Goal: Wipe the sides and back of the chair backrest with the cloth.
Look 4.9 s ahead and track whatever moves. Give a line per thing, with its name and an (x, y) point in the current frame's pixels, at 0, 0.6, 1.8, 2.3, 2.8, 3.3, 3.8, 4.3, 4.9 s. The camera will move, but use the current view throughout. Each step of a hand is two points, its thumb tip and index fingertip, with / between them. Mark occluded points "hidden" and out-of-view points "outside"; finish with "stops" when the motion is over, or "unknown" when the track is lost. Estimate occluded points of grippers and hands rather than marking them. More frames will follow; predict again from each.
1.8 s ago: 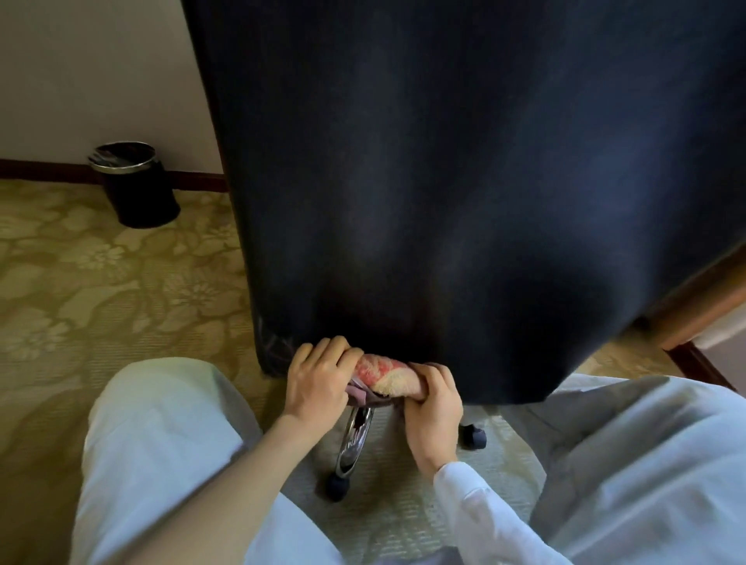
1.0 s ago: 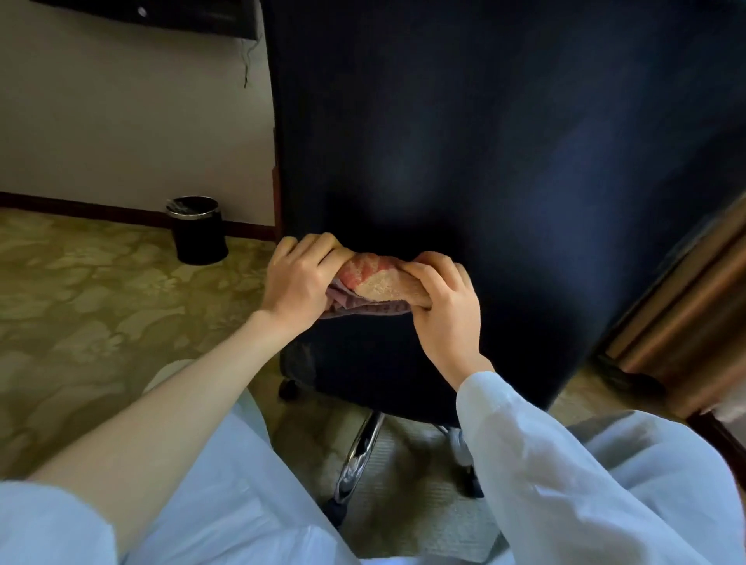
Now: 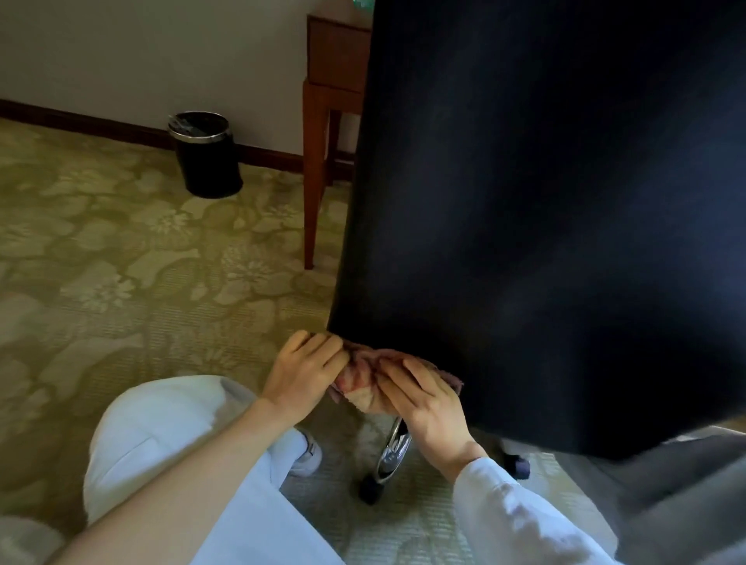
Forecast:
pink and beige cloth: (368, 379) (375, 383) (610, 389) (606, 310) (435, 391) (400, 431) (382, 453) (419, 421) (535, 328)
black leather swivel chair: (542, 245) (541, 244) (703, 254) outside (649, 239) (570, 248) (559, 261) (604, 246) outside
left hand: (339, 362)/(340, 356) (338, 375)/(356, 360) (585, 395)/(555, 364) (500, 277)/(555, 237) (374, 383)/(403, 368) (359, 469)/(362, 425) (341, 468)/(350, 444) (408, 452)/(392, 401) (442, 284)/(493, 263)
right hand: (393, 390)/(379, 372) (405, 393)/(397, 383) (691, 385)/(652, 368) (735, 284)/(701, 250) (480, 382)/(464, 365) (432, 435)/(419, 414) (407, 480)/(400, 445) (450, 437)/(448, 397) (629, 324)/(603, 273)

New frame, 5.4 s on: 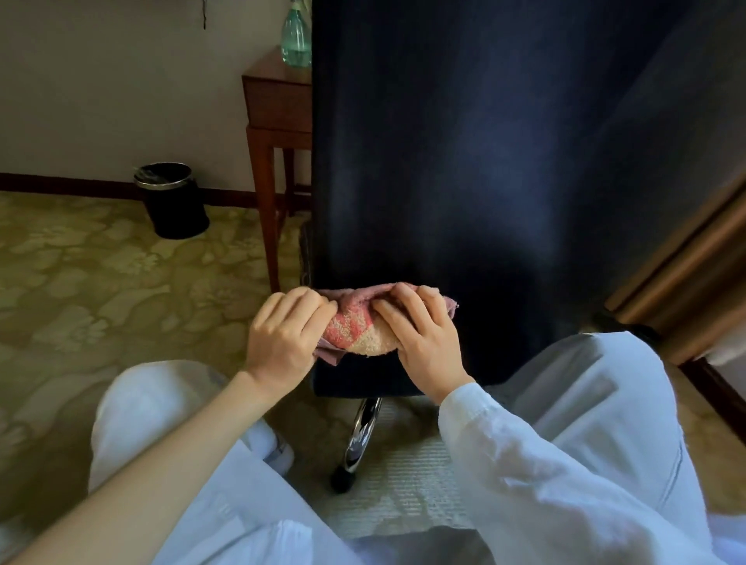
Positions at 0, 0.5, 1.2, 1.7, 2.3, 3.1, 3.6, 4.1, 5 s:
pink and beige cloth: (361, 323) (359, 389) (450, 276) (596, 186) (458, 369) (528, 240) (370, 141) (315, 188) (424, 295)
black leather swivel chair: (466, 198) (446, 214) (486, 185) (521, 219) (457, 203) (509, 211) (552, 224) (507, 207) (525, 212)
left hand: (319, 301)/(327, 302) (331, 421)/(334, 384) (438, 291)/(415, 246) (580, 188)/(564, 154) (436, 429)/(432, 375) (505, 268)/(499, 210) (270, 119)/(307, 73) (284, 197)/(290, 151) (390, 310)/(392, 266)
right hand: (397, 309)/(383, 295) (387, 384)/(372, 368) (498, 265)/(481, 242) (615, 183)/(625, 148) (482, 367)/(469, 355) (582, 235)/(567, 204) (476, 123)/(428, 90) (378, 169)/(346, 149) (468, 288)/(457, 272)

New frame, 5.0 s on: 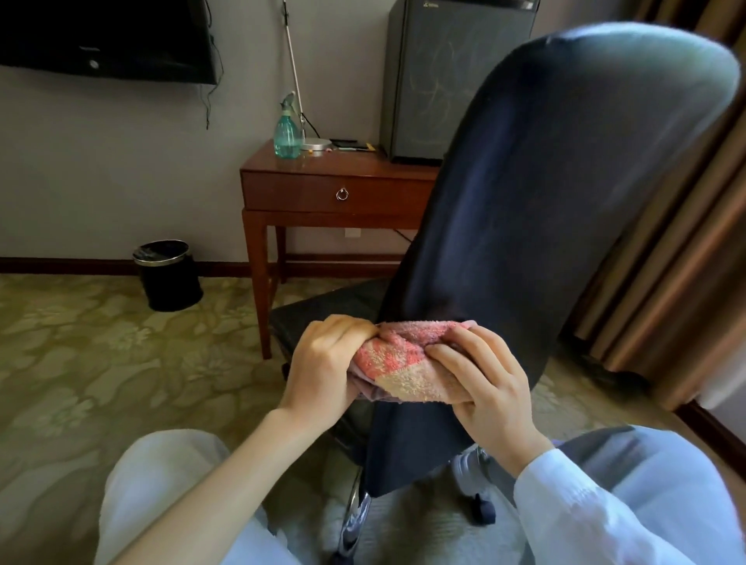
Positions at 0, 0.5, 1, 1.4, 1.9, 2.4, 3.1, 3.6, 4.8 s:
pink and beige cloth: (404, 362) (438, 418) (467, 456) (509, 408) (643, 234) (596, 328) (552, 400) (546, 395) (553, 401)
black leather swivel chair: (484, 285) (477, 319) (477, 344) (500, 328) (547, 310) (557, 279) (538, 313) (529, 310) (530, 316)
left hand: (375, 378)/(375, 337) (406, 414)/(409, 391) (436, 477)/(440, 438) (476, 398)/(482, 371) (569, 221)/(605, 189) (552, 308)/(559, 293) (513, 402)/(524, 387) (520, 377)/(517, 365) (515, 395)/(524, 374)
right hand: (442, 355)/(432, 340) (473, 416)/(462, 396) (514, 459)/(486, 437) (546, 407)/(529, 390) (692, 246)/(696, 205) (603, 335)/(618, 310) (582, 403)/(576, 381) (567, 394)/(567, 379) (566, 392)/(580, 392)

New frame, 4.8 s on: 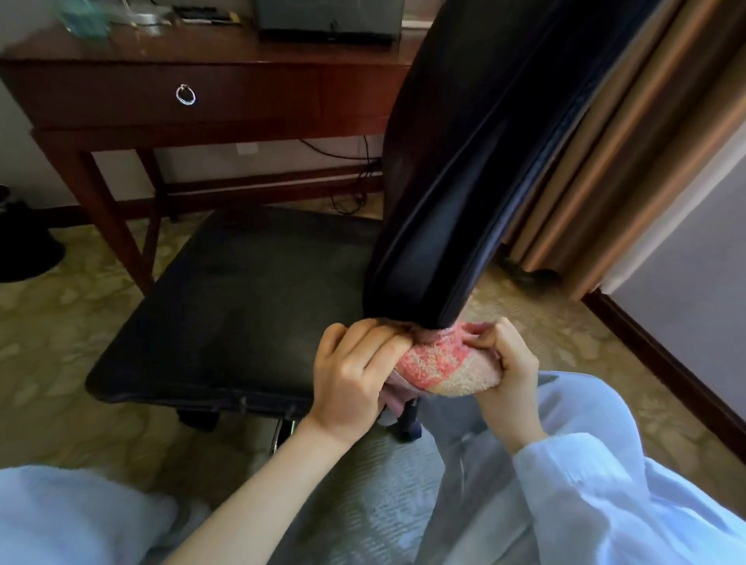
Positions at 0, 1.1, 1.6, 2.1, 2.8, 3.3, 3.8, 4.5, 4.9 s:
pink and beige cloth: (441, 365) (439, 386) (561, 190) (520, 251) (447, 373) (408, 406) (252, 438) (127, 425) (198, 424)
black leather swivel chair: (414, 256) (419, 278) (447, 286) (433, 295) (428, 274) (425, 263) (388, 267) (346, 298) (357, 293)
left hand: (400, 358)/(406, 336) (422, 399)/(412, 372) (493, 181)/(511, 153) (462, 244)/(478, 223) (419, 370)/(423, 348) (387, 451)/(383, 389) (231, 469)/(229, 422) (75, 451)/(110, 406) (161, 450)/(172, 405)
right hand: (457, 351)/(471, 352) (457, 379)/(451, 363) (566, 205)/(610, 165) (521, 281)/(555, 238) (457, 365)/(462, 362) (444, 403)/(435, 390) (300, 436)/(276, 416) (172, 430)/(155, 407) (233, 438)/(221, 413)

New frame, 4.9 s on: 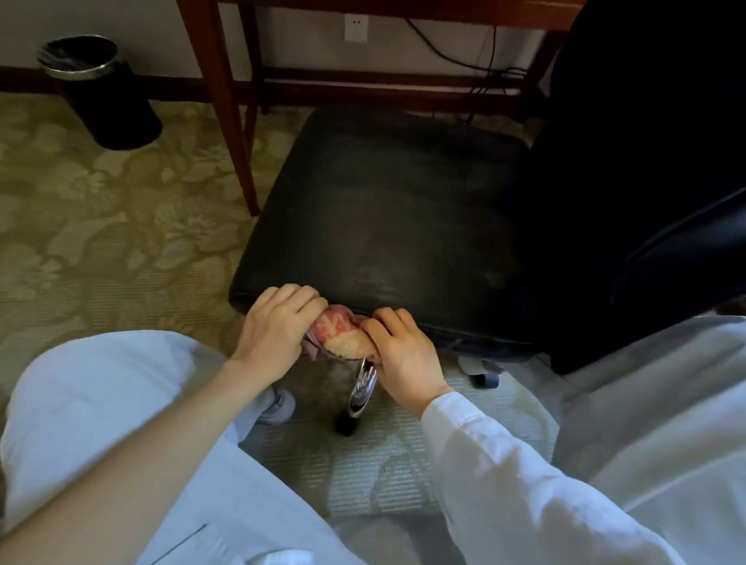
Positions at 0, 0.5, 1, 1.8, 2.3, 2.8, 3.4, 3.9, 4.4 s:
pink and beige cloth: (339, 333) (499, 364) (448, 355) (230, 302) (267, 300) (422, 375) (476, 375) (300, 338) (241, 298)
black leather swivel chair: (548, 233) (584, 238) (581, 234) (498, 228) (501, 229) (548, 252) (564, 242) (526, 237) (511, 237)
left hand: (301, 349)/(316, 309) (468, 408)/(472, 354) (413, 389)/(426, 339) (205, 302)/(219, 279) (243, 291)/(246, 272) (391, 356)/(403, 346) (454, 406)/(445, 358) (257, 354)/(273, 316) (208, 291)/(222, 270)
right hand: (374, 356)/(364, 329) (527, 380)/(520, 351) (484, 366)/(473, 339) (272, 330)/(256, 297) (309, 330)/(296, 306) (466, 378)/(458, 373) (523, 376)/(514, 363) (343, 344)/(331, 328) (286, 323)/(275, 295)

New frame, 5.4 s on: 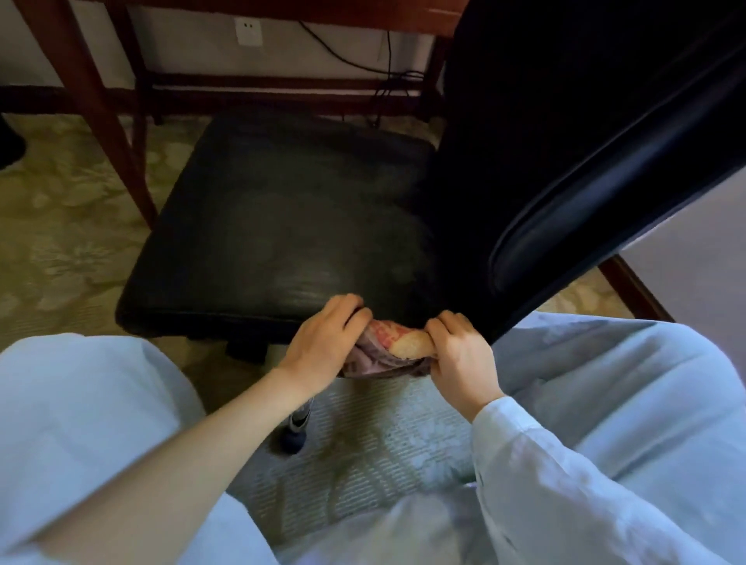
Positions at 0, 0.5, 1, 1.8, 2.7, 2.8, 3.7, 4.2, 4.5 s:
pink and beige cloth: (390, 350) (379, 340) (145, 373) (226, 354) (412, 357) (369, 368) (382, 363) (431, 318) (393, 295)
black leather swivel chair: (466, 227) (449, 208) (409, 214) (425, 211) (461, 207) (463, 206) (463, 214) (482, 202) (500, 184)
left hand: (356, 344)/(360, 318) (334, 348)/(346, 324) (95, 390)/(110, 359) (167, 362)/(186, 324) (392, 402)/(385, 354) (355, 406)/(343, 356) (360, 375)/(353, 346) (377, 347)/(394, 307) (340, 324)/(354, 277)
right hand: (443, 364)/(431, 342) (420, 344)/(411, 317) (177, 347)/(169, 337) (286, 359)/(264, 336) (443, 345)/(435, 337) (403, 353)/(398, 348) (423, 343)/(414, 341) (477, 323)/(471, 291) (461, 293)/(447, 266)

